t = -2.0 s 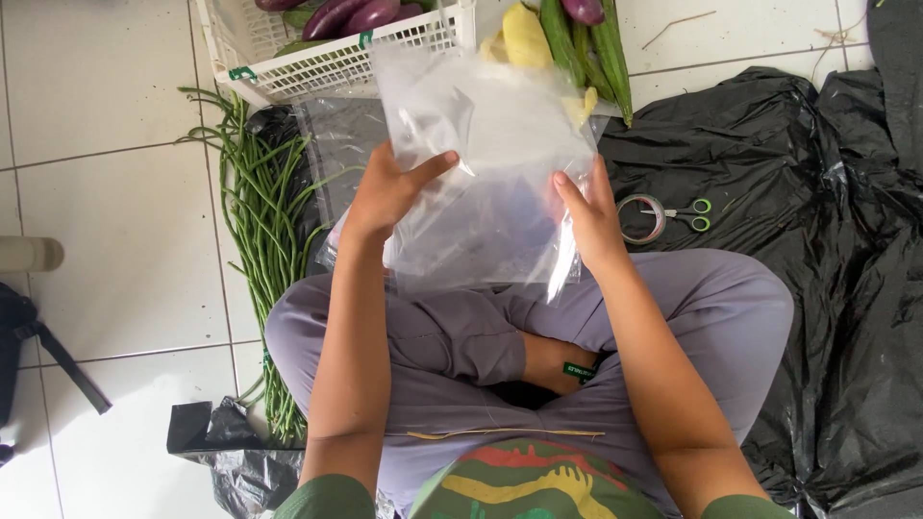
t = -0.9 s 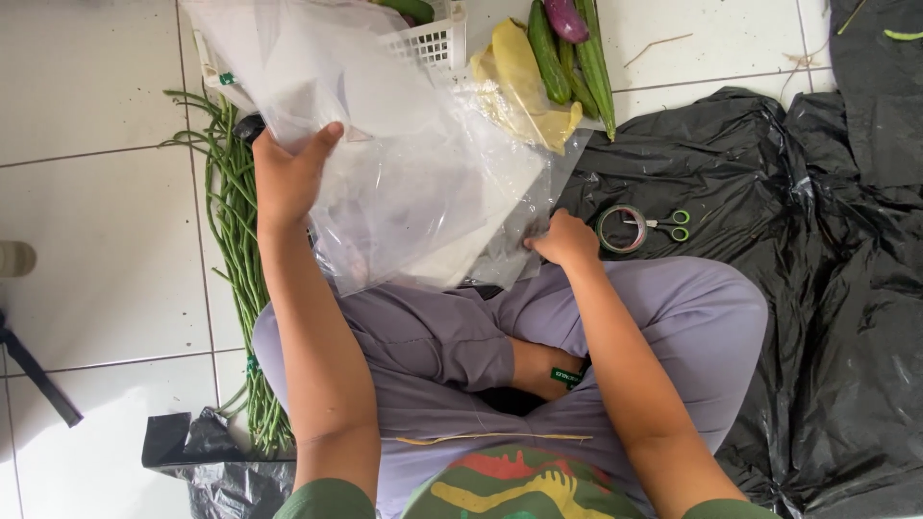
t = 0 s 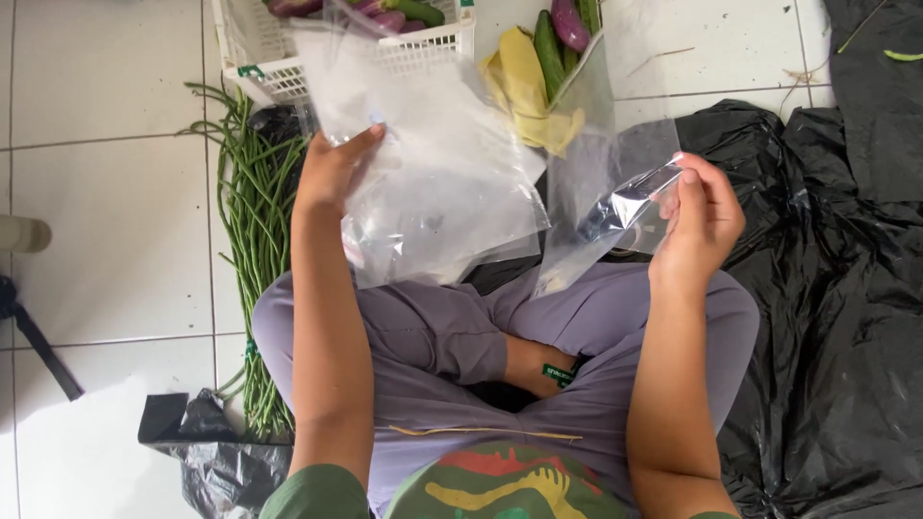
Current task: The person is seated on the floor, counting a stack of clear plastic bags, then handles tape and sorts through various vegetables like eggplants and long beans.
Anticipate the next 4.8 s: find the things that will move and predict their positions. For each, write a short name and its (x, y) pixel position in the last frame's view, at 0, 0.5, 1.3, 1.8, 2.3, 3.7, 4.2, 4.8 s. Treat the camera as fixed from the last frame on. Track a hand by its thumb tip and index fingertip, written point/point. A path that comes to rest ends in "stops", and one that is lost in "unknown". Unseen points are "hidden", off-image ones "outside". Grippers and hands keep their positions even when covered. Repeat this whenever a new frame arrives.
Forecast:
loose stack of clear plastic bags: (421, 159) (478, 162) (493, 158) (504, 156) (497, 157) (455, 149) (462, 164) (465, 176)
single clear plastic bag: (606, 180) (549, 168) hidden hidden hidden hidden hidden hidden
left hand: (385, 128)/(367, 121) (465, 161)/(460, 156) (445, 148)/(447, 162) (443, 154)/(445, 171) (448, 152)/(441, 175) (407, 146)/(382, 113) (420, 164)/(393, 145) (409, 145)/(397, 145)
right hand: (685, 173)/(679, 157) (479, 248)/(460, 244) (591, 189)/(591, 180) (589, 184)/(603, 166) (598, 175)/(597, 161) (513, 215)/(528, 183) (516, 222)/(531, 196) (515, 246)/(520, 209)

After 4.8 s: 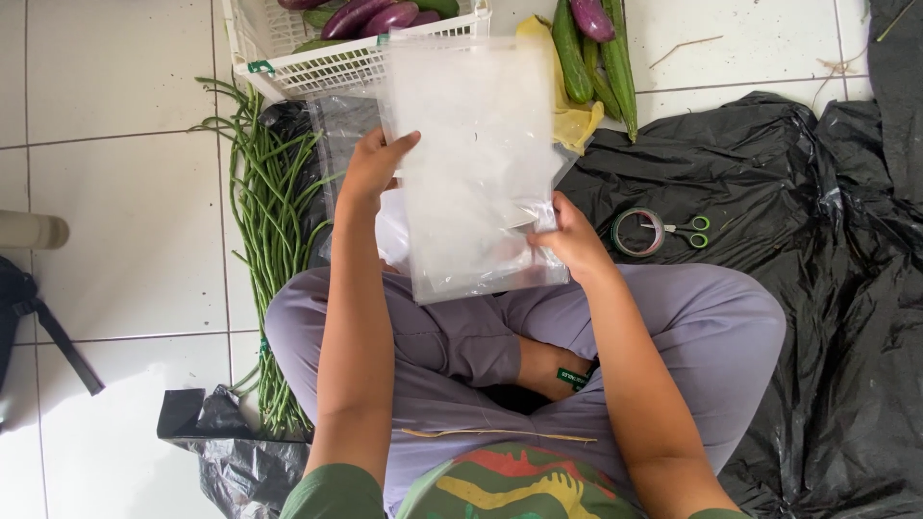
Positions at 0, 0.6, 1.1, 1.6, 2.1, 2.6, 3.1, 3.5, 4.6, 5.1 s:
loose stack of clear plastic bags: (473, 170) (536, 148) (526, 163) (537, 145) (617, 181) (614, 179) (625, 171) (648, 156) (527, 209) (541, 189)
left hand: (416, 137)/(404, 137) (459, 162)/(444, 125) (465, 189)/(448, 130) (485, 170)/(461, 163) (434, 139)/(415, 130) (429, 182)/(410, 146) (443, 156)/(442, 148) (439, 132)/(455, 113) (470, 197)/(493, 169) (439, 185)/(469, 162)
right hand: (524, 243)/(529, 205) (551, 209)/(578, 181) (544, 215)/(576, 188) (557, 192)/(570, 191) (619, 213)/(624, 225) (615, 211)/(619, 224) (622, 208)/(626, 218) (649, 203)/(650, 204) (573, 235)/(574, 212) (574, 228)/(583, 206)

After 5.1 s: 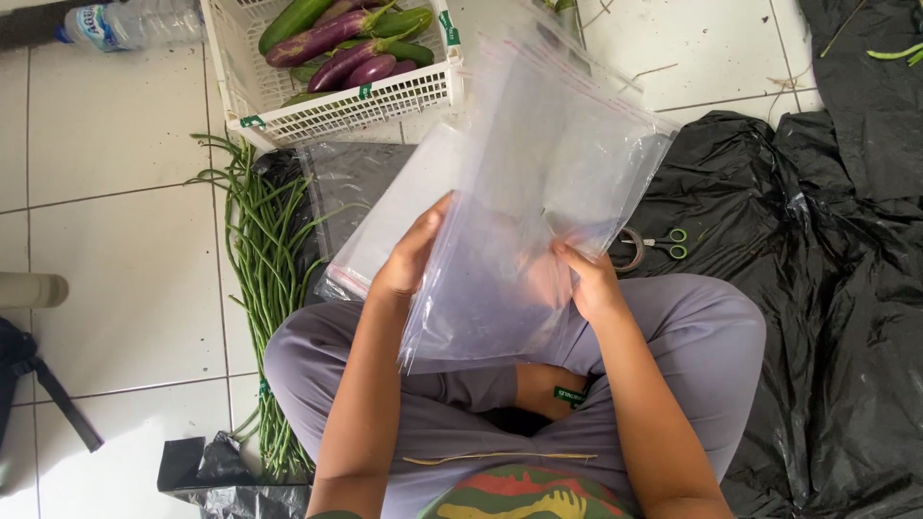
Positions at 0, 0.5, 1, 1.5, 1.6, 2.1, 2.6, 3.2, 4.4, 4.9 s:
loose stack of clear plastic bags: (526, 216) (559, 189) (548, 238) (533, 251) (532, 247) (519, 276) (512, 258) (530, 248) (523, 254) (522, 248)
left hand: (428, 219)/(456, 196) (459, 239)/(458, 224) (475, 242)/(466, 217) (461, 236)/(459, 225) (461, 239)/(458, 228) (465, 251)/(468, 242) (468, 240)/(464, 237) (463, 246)/(455, 248) (467, 239)/(460, 242) (463, 231)/(456, 229)
right hand: (561, 251)/(569, 229) (560, 242)/(574, 232) (563, 237)/(619, 202) (573, 270)/(586, 245) (576, 274)/(584, 227) (577, 339)/(563, 199) (577, 299)/(583, 236) (606, 274)/(654, 236) (595, 304)/(601, 253) (580, 280)/(608, 206)

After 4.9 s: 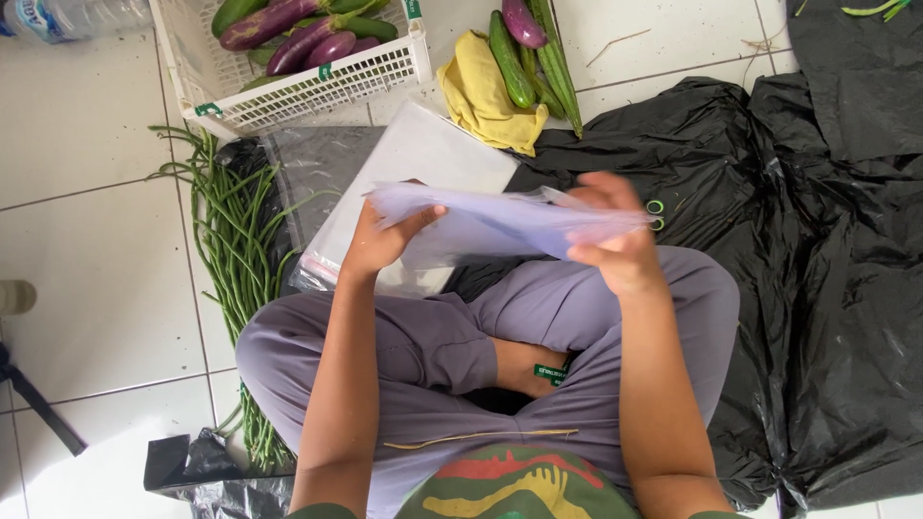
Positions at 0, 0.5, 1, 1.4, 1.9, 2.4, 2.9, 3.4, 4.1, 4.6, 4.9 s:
loose stack of clear plastic bags: (502, 226) (482, 193) (555, 168) (561, 159) (554, 152) (541, 139) (494, 239) (495, 234) (510, 257) (504, 240) (499, 228)
single clear plastic bag: (317, 173) (317, 173) (317, 173) (317, 173) (331, 173) (384, 142) (446, 148) (481, 120) (539, 123) hidden hidden
left hand: (440, 212)/(433, 210) (427, 191)/(424, 178) (383, 164)/(370, 170) (385, 194)/(363, 173) (360, 185)/(317, 163) (359, 136)/(358, 84) (409, 176)/(412, 169) (429, 167)/(432, 161) (365, 142)/(315, 68) (387, 123)/(404, 133) (408, 141)/(416, 164)
right hand: (562, 256)/(589, 177) (543, 231)/(543, 230) (579, 207)/(590, 200) (578, 193)/(585, 190) (571, 195)/(579, 188) (571, 215)/(569, 205) (550, 259)/(545, 239) (528, 270)/(542, 266) (544, 229)/(556, 204) (546, 201)/(561, 186) (537, 192)/(554, 191)

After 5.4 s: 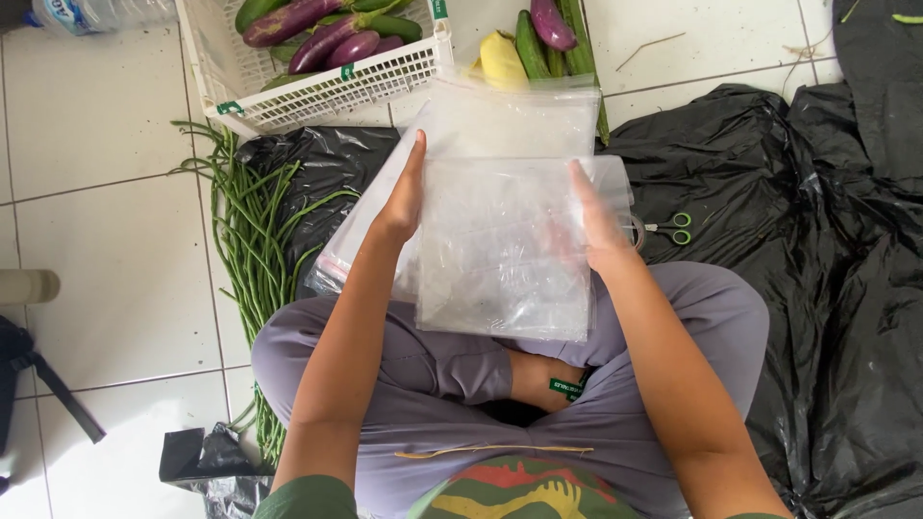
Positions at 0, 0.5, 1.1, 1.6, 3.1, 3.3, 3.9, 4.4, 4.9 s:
loose stack of clear plastic bags: (508, 223) (513, 222) (503, 223) (514, 161) (468, 190) stops
left hand: (420, 124)/(424, 140) (426, 203)/(455, 151) (446, 141)/(434, 151) (444, 156)/(439, 153) (372, 161)/(359, 165) (393, 173)/(369, 190) (435, 210)/(418, 220) (458, 244)/(428, 236) (473, 226)/(430, 241)
right hand: (575, 168)/(576, 162) (575, 161)/(576, 176) (525, 204)/(558, 183) (559, 188)/(587, 167) (569, 182)/(572, 187) (586, 178)/(587, 181) (547, 217)/(569, 206) (544, 209)/(565, 192) (562, 173)/(572, 202)

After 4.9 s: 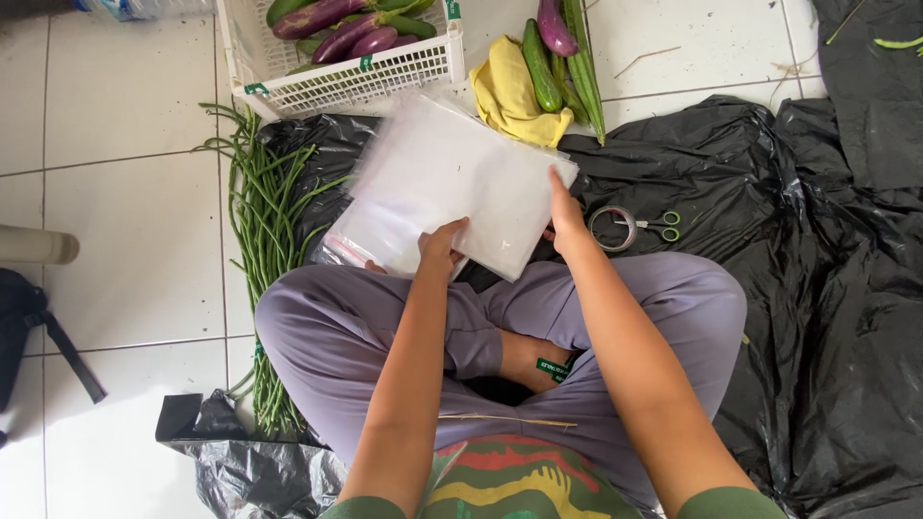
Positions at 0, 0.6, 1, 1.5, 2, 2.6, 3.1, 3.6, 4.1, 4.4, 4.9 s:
loose stack of clear plastic bags: (464, 183) (459, 184) (457, 183) (441, 158) (511, 156) (496, 146) (620, 147) (600, 153) (600, 146) (559, 140) (507, 192)
thick pack of clear plastic bags: (389, 234) (389, 234) (389, 234) (389, 234) (389, 234) (389, 234) (389, 234) (423, 202) (414, 189) (343, 160) (234, 132)
left hand: (467, 218)/(426, 234) (452, 209)/(425, 227) (439, 208)/(419, 223) (431, 205)/(443, 206) (466, 194)/(454, 186) (462, 178)/(439, 183) (412, 181)/(397, 168) (408, 198)/(391, 182) (404, 165)/(398, 155) (322, 148)/(316, 127) (287, 149)/(284, 134)
right hand: (550, 164)/(561, 196) (530, 197)/(552, 198) (521, 207)/(548, 195) (519, 179)/(548, 150) (544, 180)/(567, 141) (530, 158)/(542, 164) (623, 157)/(636, 163) (623, 160)/(637, 168) (615, 159)/(628, 164) (580, 160)/(593, 173) (555, 187)/(590, 187)

